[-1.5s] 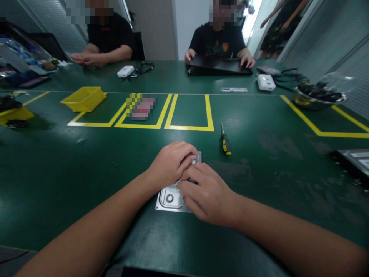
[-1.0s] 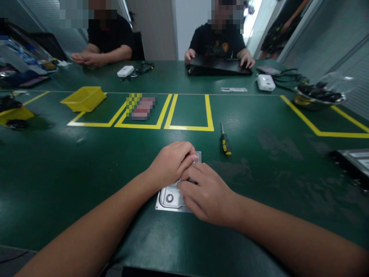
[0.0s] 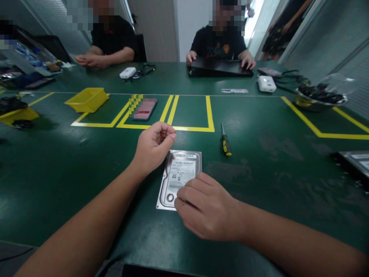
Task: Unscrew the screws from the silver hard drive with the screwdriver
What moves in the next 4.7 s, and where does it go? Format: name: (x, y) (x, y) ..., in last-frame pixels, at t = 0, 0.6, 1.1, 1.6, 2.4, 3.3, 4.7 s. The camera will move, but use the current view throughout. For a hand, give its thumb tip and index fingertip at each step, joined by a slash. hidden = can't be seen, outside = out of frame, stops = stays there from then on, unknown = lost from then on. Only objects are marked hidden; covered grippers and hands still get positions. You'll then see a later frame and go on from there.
left hand: (176, 136)/(175, 135) (187, 150)/(190, 148) (198, 152)/(201, 155) (201, 152)/(203, 154) stops

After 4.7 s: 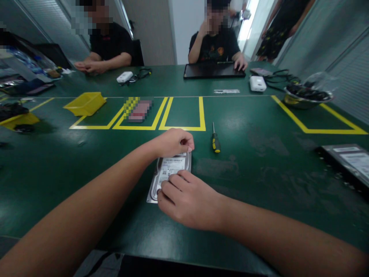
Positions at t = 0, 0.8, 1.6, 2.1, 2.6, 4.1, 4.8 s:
left hand: (189, 149)/(190, 151) (187, 146)/(189, 146) (182, 156)/(187, 154) stops
right hand: (165, 203)/(162, 197) (165, 204)/(163, 197) (165, 202)/(163, 196) (164, 204)/(163, 197) (164, 204)/(163, 197) (164, 204)/(162, 196) (194, 157)/(198, 158)

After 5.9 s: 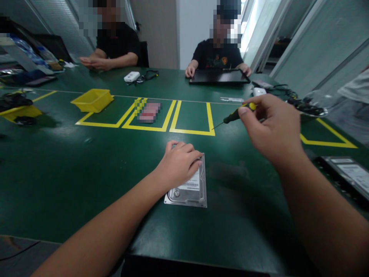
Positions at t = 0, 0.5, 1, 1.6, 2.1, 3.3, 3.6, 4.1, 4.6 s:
black and yellow screwdriver: (234, 116) (234, 113) (217, 128) stops
right hand: (241, 109)/(242, 108) (251, 84)/(246, 91) (222, 109)/(222, 115) (219, 112)/(219, 116) (219, 111)/(220, 116) (219, 112)/(220, 117) (219, 112)/(221, 118) (221, 111)/(223, 117) (219, 113)/(220, 116)

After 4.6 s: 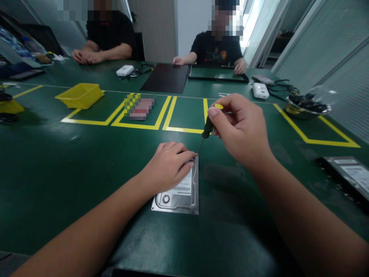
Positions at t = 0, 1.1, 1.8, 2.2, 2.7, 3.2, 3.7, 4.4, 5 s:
black and yellow screwdriver: (208, 128) (207, 128) (210, 125) (210, 126) (207, 131) (206, 135) (206, 132) (208, 132) (204, 135)
left hand: (192, 163)/(197, 157) (192, 163)/(197, 157) (193, 163)/(197, 157) (193, 163)/(197, 157) (193, 163)/(197, 157) (190, 161)/(193, 155) (188, 161)/(187, 144) (187, 161)/(186, 150) (189, 161)/(187, 154)
right hand: (210, 110)/(212, 113) (207, 113)/(209, 112) (215, 114)/(210, 102) (212, 115)/(212, 107) (207, 117)/(209, 117) (200, 122)/(210, 123) (214, 122)/(201, 112) (214, 120)/(204, 111) (215, 127)/(199, 124)

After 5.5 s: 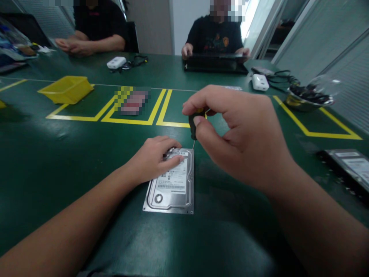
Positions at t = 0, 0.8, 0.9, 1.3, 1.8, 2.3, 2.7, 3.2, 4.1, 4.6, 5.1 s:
black and yellow screwdriver: (194, 129) (199, 127) (198, 127) (198, 123) (199, 126) (200, 119) stops
right hand: (200, 119)/(186, 116) (197, 109)/(199, 102) (200, 109)/(201, 104) (205, 105)/(198, 104) (194, 109)/(205, 112) (214, 105)/(196, 98) (214, 108)/(198, 104) (217, 106)/(200, 99) (209, 110)/(197, 102) (214, 106)/(200, 99) (215, 107)/(198, 96)

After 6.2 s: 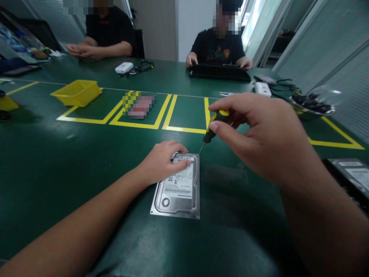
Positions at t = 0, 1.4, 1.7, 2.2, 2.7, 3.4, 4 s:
black and yellow screwdriver: (212, 132) (232, 125) (231, 127) (228, 131) (209, 143) (200, 146) (247, 135)
left hand: (189, 161)/(187, 156) (187, 163)/(188, 145) (176, 164)/(187, 144) (177, 169)/(187, 153) (177, 170)/(186, 155) stops
right hand: (215, 122)/(211, 109) (241, 102)/(238, 96) (241, 103)/(238, 89) (237, 109)/(231, 104) (211, 125)/(209, 119) (203, 128)/(203, 128) (218, 129)/(244, 106)

